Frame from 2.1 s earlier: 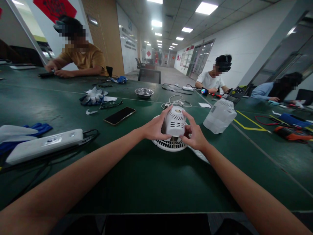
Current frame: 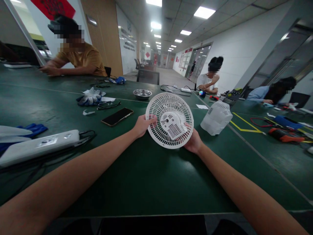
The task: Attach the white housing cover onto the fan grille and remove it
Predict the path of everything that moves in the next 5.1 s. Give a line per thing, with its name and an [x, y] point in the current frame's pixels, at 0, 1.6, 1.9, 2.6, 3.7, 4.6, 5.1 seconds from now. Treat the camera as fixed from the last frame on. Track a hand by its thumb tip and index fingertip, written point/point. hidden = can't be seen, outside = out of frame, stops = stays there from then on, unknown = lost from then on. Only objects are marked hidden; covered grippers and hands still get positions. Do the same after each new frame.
white vented housing cover: [179, 122] [198, 125] [198, 125] hidden hidden hidden hidden
stack of white housing covers: [217, 118] [230, 107] [206, 111] [220, 114] [222, 113] [220, 115] [218, 114]
right hand: [185, 122]/[172, 125] [214, 115]/[230, 113] [197, 120]/[209, 116] [217, 117]/[231, 113] [220, 115]/[235, 111] [220, 115]/[232, 110] [219, 114]/[229, 109]

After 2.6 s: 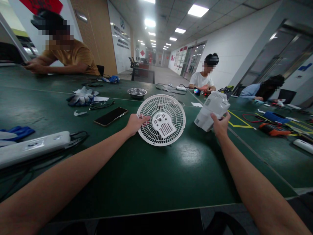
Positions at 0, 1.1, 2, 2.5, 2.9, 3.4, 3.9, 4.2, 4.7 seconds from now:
stack of white housing covers: [212, 111] [214, 110] [212, 111] [210, 111] [209, 113] [208, 117] [208, 117] [209, 115] [211, 114]
white vented housing cover: hidden hidden hidden hidden [217, 102] [201, 103] [178, 119] [182, 123] [182, 123]
right hand: [211, 114]/[223, 110] [213, 112]/[227, 107] [213, 112]/[224, 107] [212, 110]/[221, 106] [211, 111]/[227, 104] [199, 113]/[211, 103] [181, 124]/[187, 120] [206, 117]/[225, 109] [207, 118]/[222, 113]

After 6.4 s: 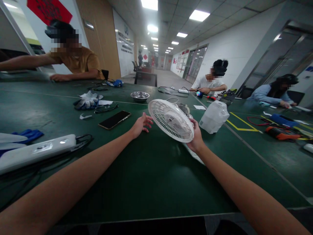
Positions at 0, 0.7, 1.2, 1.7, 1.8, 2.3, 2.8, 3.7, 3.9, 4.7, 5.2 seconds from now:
round white fan grille with motor: [163, 129] [161, 135] [162, 135] [162, 136] [162, 136] [159, 143] [159, 144] [162, 141] [164, 142] stops
white vented housing cover: [190, 119] [186, 124] [188, 120] [181, 113] [176, 116] [170, 126] [170, 127] [170, 128] [168, 125] stops
left hand: [147, 112]/[153, 120] [152, 122]/[155, 122] [153, 120]/[153, 120] [156, 123]/[160, 121] [158, 124]/[161, 122] [156, 125]/[161, 125] [163, 135]/[167, 124] [162, 135]/[167, 115] [164, 139]/[166, 109] [163, 141]/[168, 114] [163, 145]/[166, 114]

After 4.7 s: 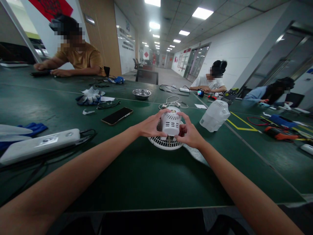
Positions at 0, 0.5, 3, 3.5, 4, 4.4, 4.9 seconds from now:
round white fan grille with motor: [167, 139] [167, 139] [166, 120] stops
stack of white housing covers: [215, 116] [215, 116] hidden [214, 104] [214, 110] [215, 112] [212, 116]
white vented housing cover: [171, 122] [170, 122] [198, 123] [198, 123] hidden hidden hidden
left hand: [166, 137]/[171, 111] [165, 141]/[169, 111] [156, 118]/[155, 118] stops

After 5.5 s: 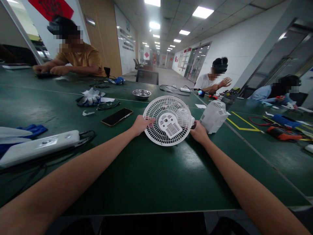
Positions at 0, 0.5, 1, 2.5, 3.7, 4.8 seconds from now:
round white fan grille with motor: [167, 121] [168, 122] [167, 121] [167, 119] [159, 131] [165, 132]
white vented housing cover: [184, 118] [183, 121] [183, 120] hidden [183, 117] [172, 116]
left hand: [155, 120]/[155, 119] [155, 120]/[154, 119] [156, 120]/[155, 120] [143, 104]/[153, 113] [152, 115]/[154, 116] [162, 130]/[165, 109]
right hand: [185, 126]/[191, 121] [190, 124]/[196, 128] [187, 126]/[197, 129] [181, 121]/[185, 119] [183, 125]/[189, 112] [176, 127]/[180, 112]

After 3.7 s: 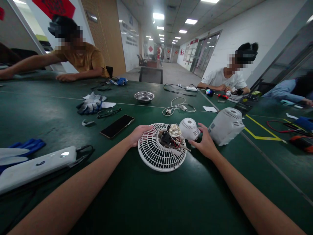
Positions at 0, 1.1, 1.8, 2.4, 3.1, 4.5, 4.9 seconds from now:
round white fan grille with motor: [162, 146] [169, 153] [164, 158] [164, 158] [164, 157] [170, 154] [170, 147]
white vented housing cover: [189, 129] [177, 132] [176, 139] [176, 138] [175, 137] [178, 139] [183, 133]
left hand: [154, 127]/[156, 128] [165, 151]/[168, 123] [169, 152]/[171, 135] [169, 150]/[168, 136] [168, 151]/[168, 135] [173, 151]/[172, 124] [157, 129]/[158, 125]
right hand: [189, 139]/[197, 123] [181, 146]/[187, 127] [179, 153]/[183, 131] [179, 150]/[182, 128] [177, 150]/[182, 129] [176, 153]/[185, 127] [183, 149]/[192, 125]

